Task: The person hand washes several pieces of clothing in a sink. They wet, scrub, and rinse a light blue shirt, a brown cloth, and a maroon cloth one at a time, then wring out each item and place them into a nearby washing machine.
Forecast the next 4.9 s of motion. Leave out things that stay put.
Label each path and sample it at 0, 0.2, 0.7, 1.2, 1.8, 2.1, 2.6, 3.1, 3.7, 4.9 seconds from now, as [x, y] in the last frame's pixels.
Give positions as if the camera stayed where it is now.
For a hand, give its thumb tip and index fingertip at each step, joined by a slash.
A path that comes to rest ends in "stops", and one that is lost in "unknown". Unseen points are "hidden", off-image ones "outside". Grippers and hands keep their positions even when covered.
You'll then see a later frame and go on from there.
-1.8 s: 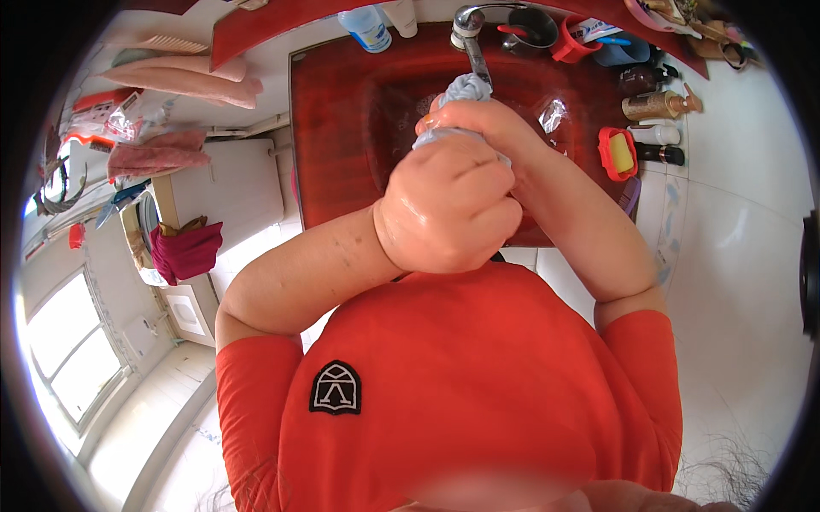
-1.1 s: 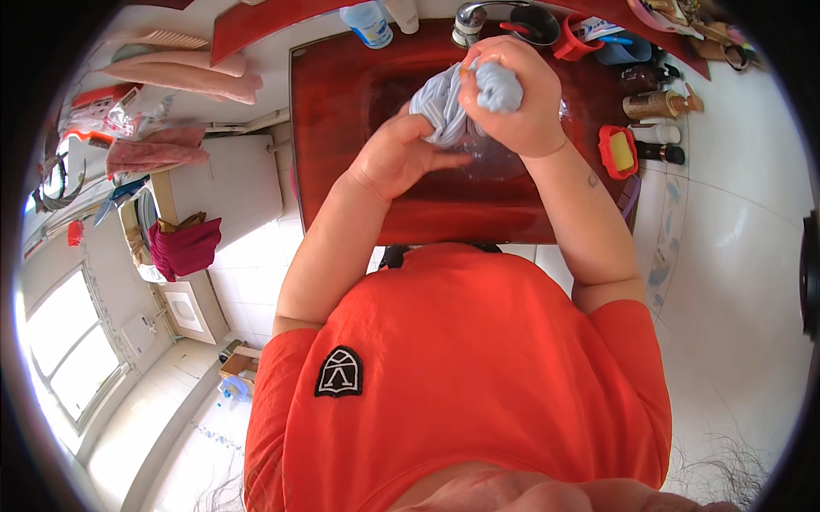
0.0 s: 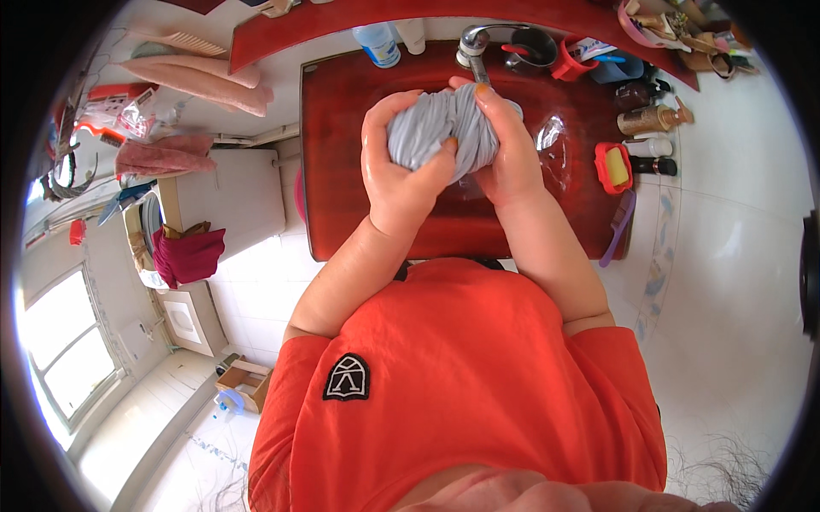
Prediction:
light blue garment: [443, 129] [477, 165] [497, 152] [495, 157] [486, 186] [481, 174] [363, 223] [279, 280] [247, 347] [208, 371]
left hand: [447, 148]/[413, 100] [468, 189]/[472, 165] [516, 248]/[525, 245] [518, 246]/[523, 243] [513, 252]/[510, 244] [464, 188]/[472, 166] [297, 223]/[321, 202] [257, 302]/[262, 272] [244, 371]/[262, 350] [201, 371]/[180, 368]
right hand: [484, 92]/[461, 86] [491, 110]/[471, 114] [479, 104]/[472, 140] [470, 123]/[481, 148] [452, 162]/[461, 174] [475, 135]/[458, 143] [405, 224]/[393, 202] [283, 261]/[270, 242] [205, 312]/[195, 290] [171, 357]/[173, 350]

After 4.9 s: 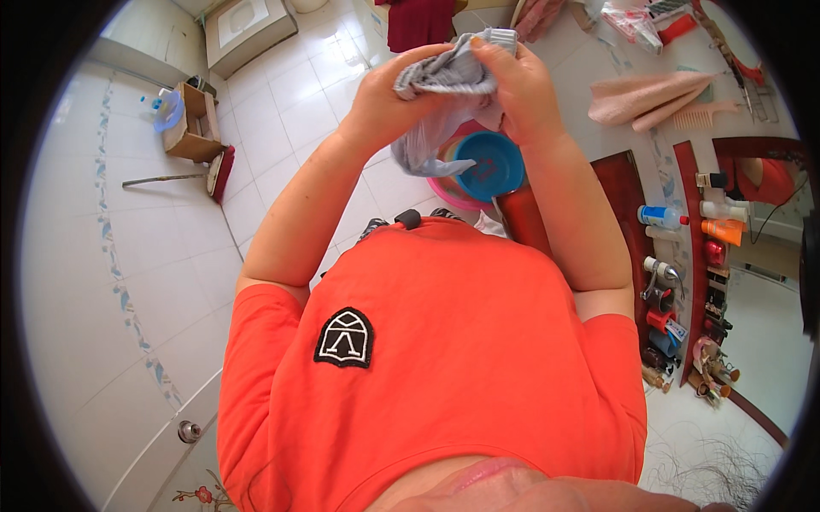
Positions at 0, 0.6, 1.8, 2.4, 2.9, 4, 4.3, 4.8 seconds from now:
light blue garment: [443, 100] [478, 101] [482, 98] [475, 83] [457, 92] [369, 41] [299, 74] [269, 118]
left hand: [444, 87]/[443, 45] [374, 52]/[385, 30] outside outside outside [407, 119]/[413, 105] [279, 87]/[289, 85] [272, 100]/[280, 98]
right hand: [488, 42]/[473, 40] [579, 84]/[582, 71] outside outside [560, 17]/[562, 9] outside [419, 27]/[426, 26] [390, 126]/[395, 130]

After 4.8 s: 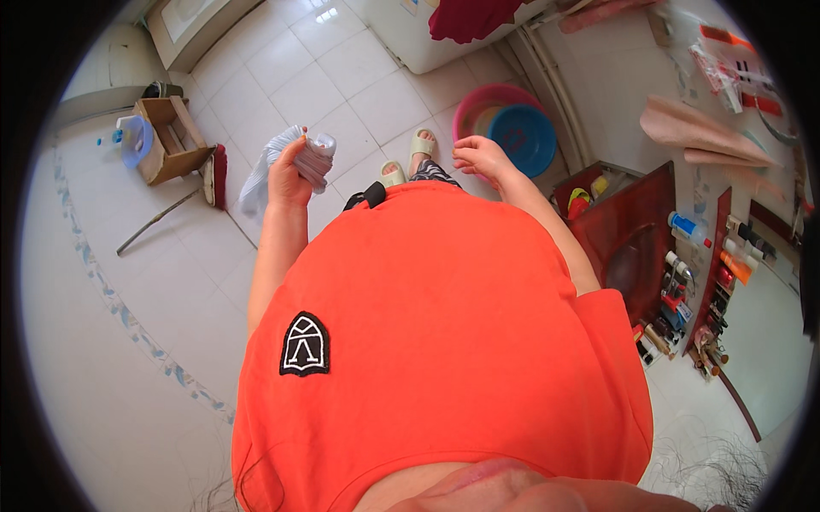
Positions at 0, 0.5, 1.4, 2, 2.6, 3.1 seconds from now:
light blue garment: [301, 161] [370, 101] [511, 100] [529, 101] [647, 71] [583, 91]
maroon cloth: [474, 17] [474, 17] [474, 17] outside [632, 0] [623, 33]
left hand: [299, 137]/[306, 129] [342, 90]/[354, 86] [431, 3]/outside outside outside [663, 6]/[670, 20]
right hand: [455, 149]/[455, 147] [386, 139]/[387, 92] [506, 123]/[507, 111] [552, 118]/[575, 112] [664, 85]/[679, 77] [602, 66]/[618, 58]

